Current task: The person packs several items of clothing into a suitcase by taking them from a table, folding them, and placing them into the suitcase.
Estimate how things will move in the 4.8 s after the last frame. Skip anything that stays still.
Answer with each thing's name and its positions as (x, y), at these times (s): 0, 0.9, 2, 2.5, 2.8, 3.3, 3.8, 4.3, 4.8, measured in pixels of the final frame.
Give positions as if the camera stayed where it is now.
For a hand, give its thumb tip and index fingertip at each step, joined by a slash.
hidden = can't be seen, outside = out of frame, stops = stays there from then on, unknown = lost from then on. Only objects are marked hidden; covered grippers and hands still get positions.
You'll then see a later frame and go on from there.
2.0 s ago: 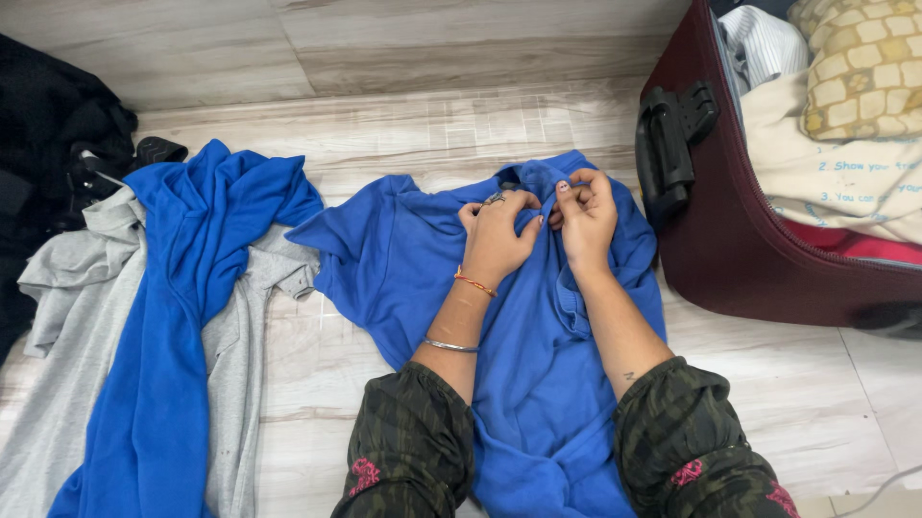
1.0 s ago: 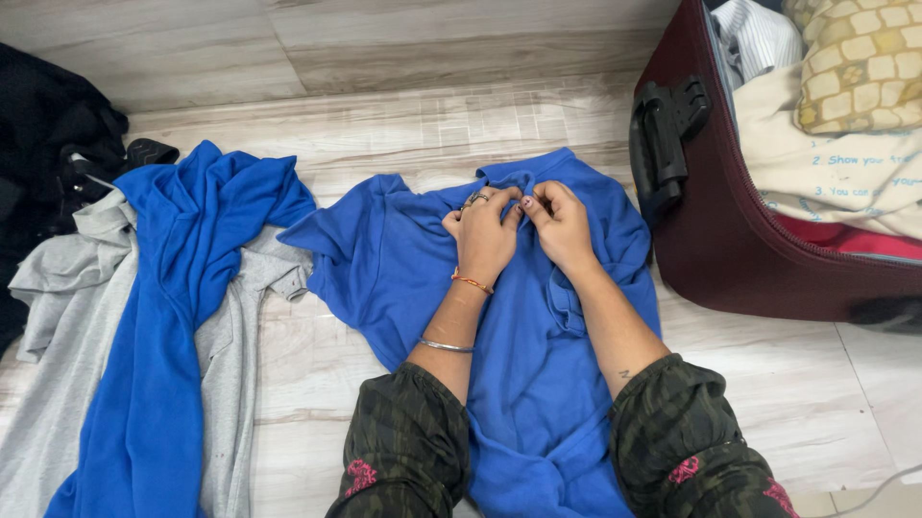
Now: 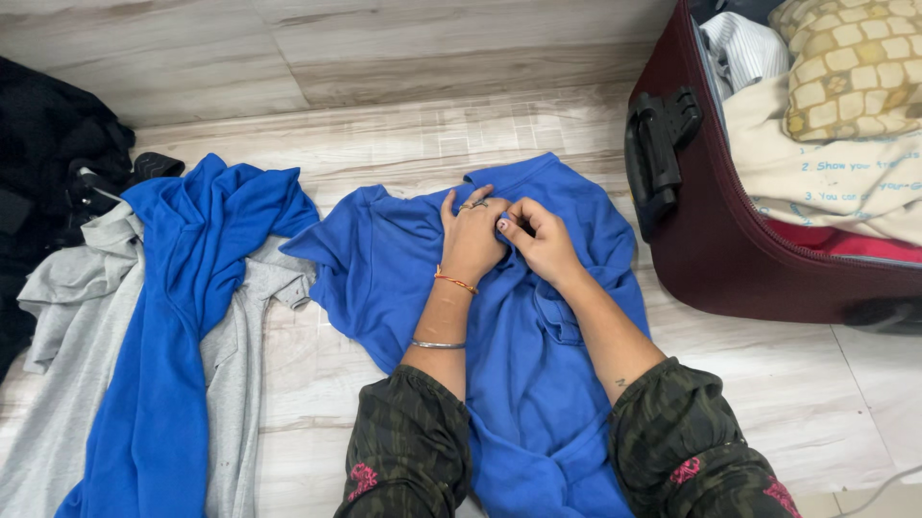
blue polo shirt: (507, 317) (515, 335) (520, 325) stops
left hand: (502, 228)/(509, 215) (435, 289)/(430, 290) (467, 232)/(469, 223) (483, 235)/(474, 208) (451, 215)/(454, 210) (479, 214)/(447, 187) (468, 211)/(469, 205) (501, 242)/(490, 212) (462, 214)/(444, 193)
right hand: (500, 223)/(511, 226) (593, 206)/(592, 190) (485, 288)/(465, 227) (547, 207)/(562, 194) (528, 216)/(560, 162) (508, 214)/(509, 194) (504, 215)/(509, 199) (547, 181)/(523, 178) (476, 250)/(486, 202)

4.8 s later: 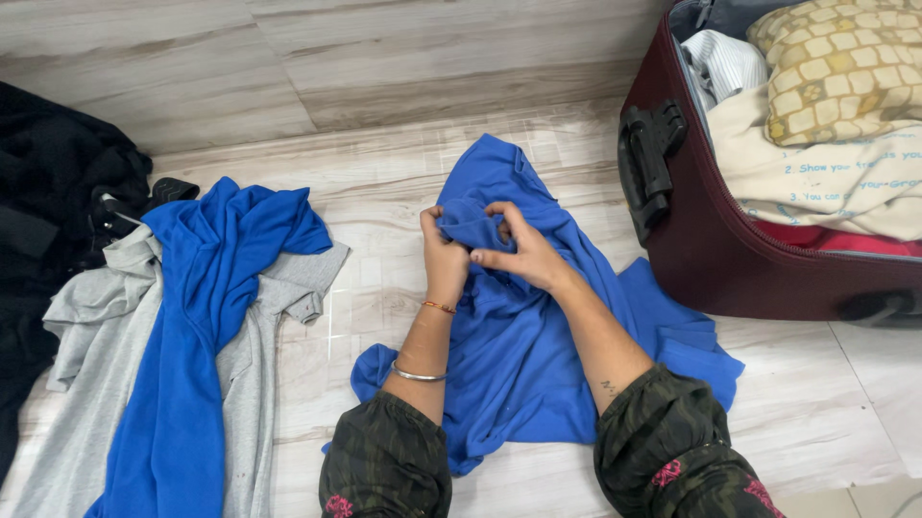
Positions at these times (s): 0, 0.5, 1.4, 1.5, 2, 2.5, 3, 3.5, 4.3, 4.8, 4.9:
left hand: (465, 228)/(447, 208) (491, 234)/(466, 215) (489, 233)/(465, 214) (479, 227)/(457, 214) (477, 224)/(460, 206) (460, 222)/(446, 214) (486, 234)/(473, 216) (472, 223)/(457, 213) (459, 219)/(444, 215) (466, 222)/(454, 219) (462, 223)/(454, 217)
right hand: (479, 261)/(487, 215) (502, 244)/(511, 224) (523, 215)/(521, 198) (500, 233)/(497, 223) (503, 238)/(513, 212) (477, 287)/(466, 256) (516, 215)/(510, 208) (498, 238)/(502, 212) (473, 271)/(481, 227) (486, 238)/(495, 228) (484, 239)/(491, 229)

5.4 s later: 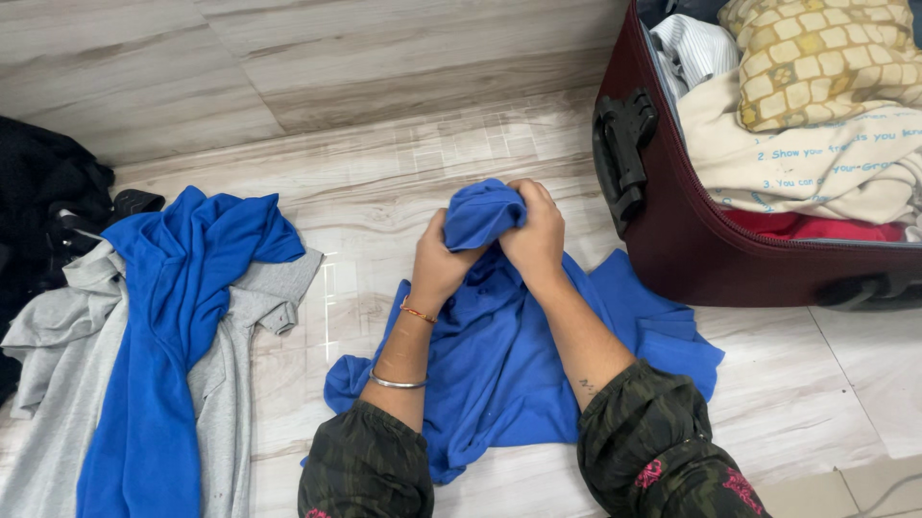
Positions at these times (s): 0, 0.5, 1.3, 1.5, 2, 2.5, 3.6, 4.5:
blue polo shirt: (498, 334) (501, 341) (506, 336) (506, 338) (507, 332) (505, 327) (508, 328) (522, 328)
left hand: (487, 238)/(469, 220) (443, 228)/(433, 218) (473, 259)/(493, 238) (432, 241)/(473, 256) (476, 238)/(464, 213) (456, 215)/(460, 205) (446, 234)/(452, 213) (414, 235)/(408, 233)
right hand: (500, 208)/(509, 189) (467, 282)/(450, 244) (499, 213)/(493, 208) (498, 247)/(483, 226) (540, 231)/(496, 202) (535, 176)/(498, 182) (548, 195)/(546, 175) (550, 229)/(570, 217)

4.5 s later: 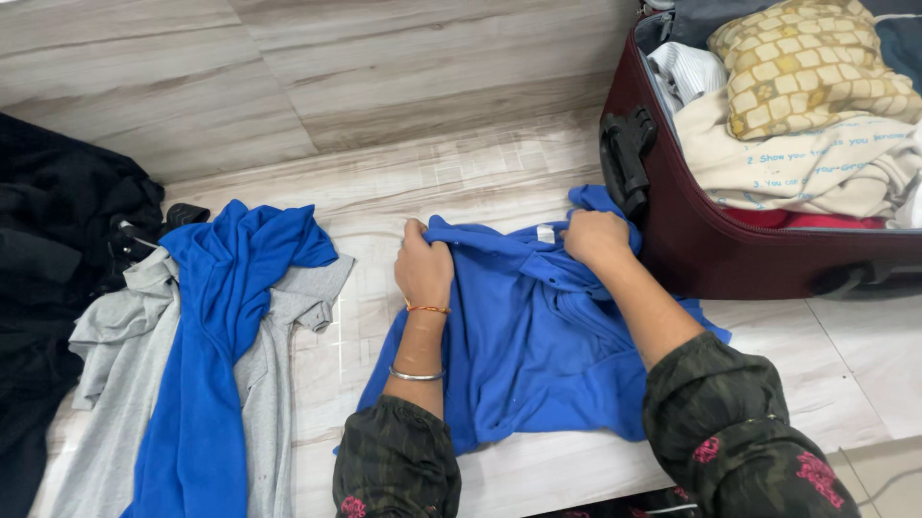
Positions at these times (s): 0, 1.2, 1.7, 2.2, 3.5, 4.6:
blue polo shirt: (536, 324) (552, 313) (553, 307) (551, 312) stops
left hand: (434, 238)/(428, 236) (534, 253)/(498, 198) (483, 249)/(483, 206) (512, 250)/(494, 217) (453, 236)/(437, 222) (485, 242)/(470, 213)
right hand: (560, 231)/(578, 220) (527, 233)/(529, 206) (519, 230)/(527, 209) (534, 212)/(547, 208) (495, 272)/(486, 253) (516, 229)/(509, 208)

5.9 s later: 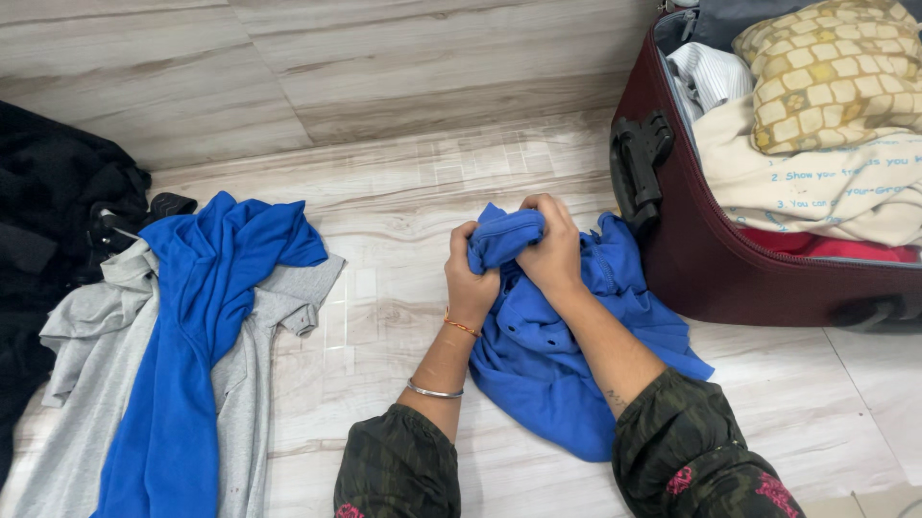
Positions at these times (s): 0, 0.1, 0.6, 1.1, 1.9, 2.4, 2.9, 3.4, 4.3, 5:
blue polo shirt: (547, 331) (548, 332) (547, 333) (549, 324) (548, 320) (517, 276) (511, 290) (526, 288) (573, 232) (257, 413)
left hand: (492, 249)/(476, 223) (503, 255)/(487, 229) (473, 240)/(455, 222) (495, 244)/(502, 226) (482, 243)/(494, 218) (333, 241)/(335, 234) (404, 236)/(379, 186) (434, 220)/(419, 216) (524, 284)/(544, 252) outside
right hand: (510, 227)/(526, 211) (527, 219)/(539, 209) (495, 264)/(489, 225) (526, 235)/(519, 223) (533, 207)/(519, 205) (576, 195)/(586, 151) (540, 263)/(554, 236) (573, 180)/(580, 169) (680, 143)/(708, 101) (388, 247)/(381, 217)

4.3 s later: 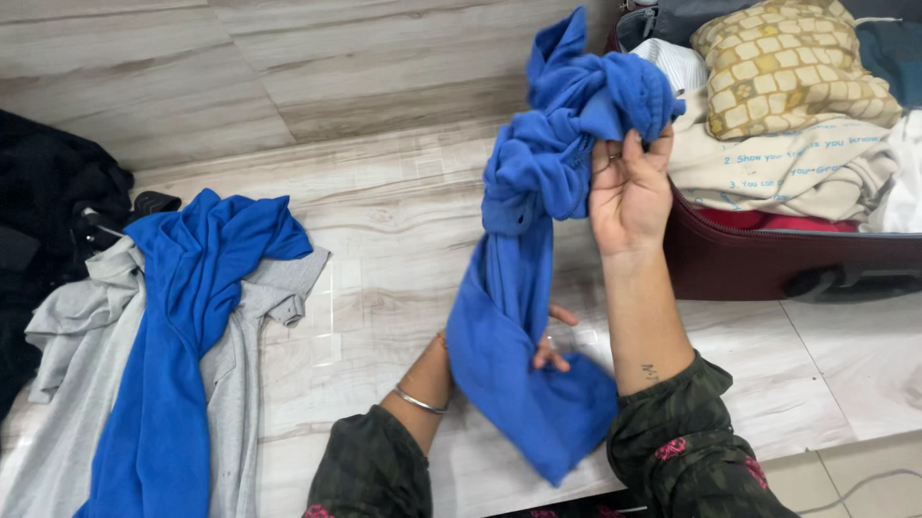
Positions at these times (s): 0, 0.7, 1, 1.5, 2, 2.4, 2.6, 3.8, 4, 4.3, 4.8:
blue polo shirt: (533, 216) (268, 384) (147, 332) (167, 370) (172, 372) (151, 361) (147, 337) (180, 336) stops
yellow checkered garment: (787, 69) (787, 69) (787, 69) (787, 69) (787, 69) (787, 69) (787, 69) (732, 67) (637, 110) (460, 188) (467, 261)
left hand: (497, 272)/(516, 242) outside outside (215, 279)/(173, 256) (215, 277)/(178, 261) (199, 289)/(184, 267) (211, 260)/(168, 245) (695, 98)/(704, 76) (620, 82)/(634, 64) (440, 173)/(465, 169) (402, 232)/(432, 230)
right hand: (633, 134)/(657, 95) (363, 236)/(355, 208) (193, 156)/(198, 97) (217, 343)/(187, 281) (226, 340)/(209, 282) (379, 310)/(380, 284) (501, 191)/(512, 172) (767, 43)/(788, 37) unknown

